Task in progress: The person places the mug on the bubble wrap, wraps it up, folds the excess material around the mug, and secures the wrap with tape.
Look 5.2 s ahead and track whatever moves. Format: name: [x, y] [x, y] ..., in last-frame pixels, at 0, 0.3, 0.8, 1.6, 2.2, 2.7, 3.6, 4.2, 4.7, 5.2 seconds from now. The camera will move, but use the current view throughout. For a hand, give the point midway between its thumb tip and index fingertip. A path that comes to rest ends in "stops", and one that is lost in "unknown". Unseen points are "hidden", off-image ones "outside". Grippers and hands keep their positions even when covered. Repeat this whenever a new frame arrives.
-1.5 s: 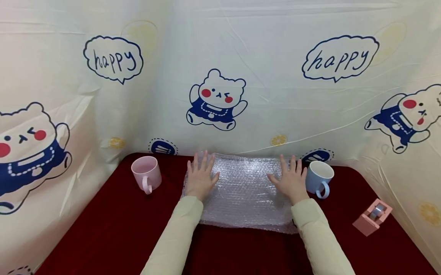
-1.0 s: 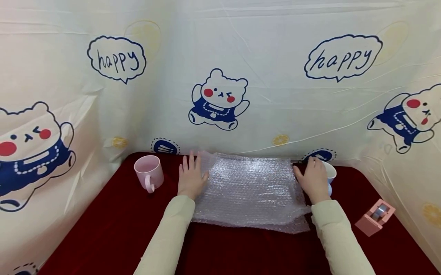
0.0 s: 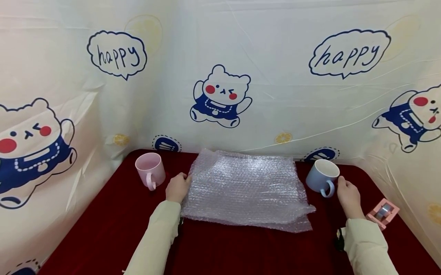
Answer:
light blue mug: [322, 177] [322, 177] [321, 177] [321, 177] [321, 178] [330, 173] [272, 164] [250, 170] [246, 174] [247, 175]
right hand: [336, 180] [330, 182] [325, 188] [315, 191] [312, 189] [316, 183] [251, 177] [228, 183] [223, 188] [223, 188]

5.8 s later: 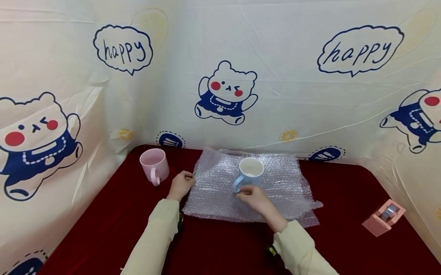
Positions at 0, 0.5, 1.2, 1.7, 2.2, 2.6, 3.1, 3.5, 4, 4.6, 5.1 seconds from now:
clear bubble wrap sheet: [250, 188] [250, 188] [249, 189] [249, 188] [248, 188] [240, 187] stops
left hand: [186, 178] [186, 177] [188, 175] [188, 174] [188, 174] [188, 173] [188, 173] [188, 173] [190, 169] [196, 166] [204, 161]
right hand: [235, 192] [294, 180] [307, 203] [307, 200] [301, 183] [280, 163] [259, 160] [253, 173] [251, 174] [251, 176] [255, 178]

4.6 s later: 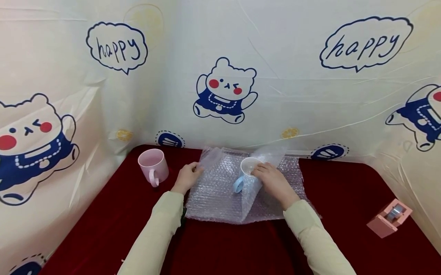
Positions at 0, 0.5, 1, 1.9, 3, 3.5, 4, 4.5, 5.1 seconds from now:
clear bubble wrap sheet: [239, 185] [240, 185] [243, 185] [248, 184] [250, 184] stops
left hand: [195, 166] [203, 161] [221, 156] [245, 161] [240, 163] [238, 166] stops
right hand: [252, 176] [256, 178] [255, 178] [254, 179] [253, 177] [254, 178] [261, 171] [271, 170] [269, 165]

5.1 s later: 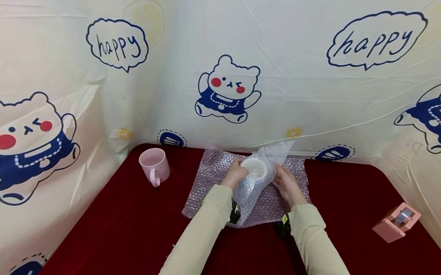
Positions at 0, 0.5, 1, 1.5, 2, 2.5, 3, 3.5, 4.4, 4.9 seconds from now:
clear bubble wrap sheet: [254, 183] [253, 183] [253, 183] [253, 183] [253, 183] [252, 186] [251, 187] [247, 188] stops
left hand: [238, 167] [237, 167] [237, 167] [237, 166] [237, 166] [237, 167] [240, 165] [232, 175] [220, 196] [218, 188]
right hand: [272, 165] [269, 162] [263, 161] [269, 155] unknown

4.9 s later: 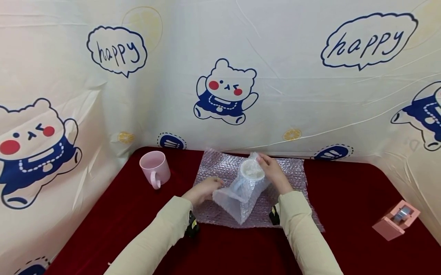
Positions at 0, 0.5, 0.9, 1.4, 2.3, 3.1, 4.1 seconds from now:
left hand: [218, 189] [226, 186] [231, 181] [235, 176] [239, 173] [242, 171] [248, 164]

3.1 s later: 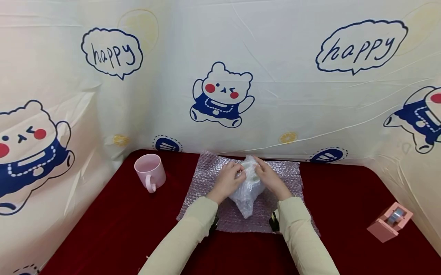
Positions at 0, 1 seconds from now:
left hand: [238, 174] [245, 167]

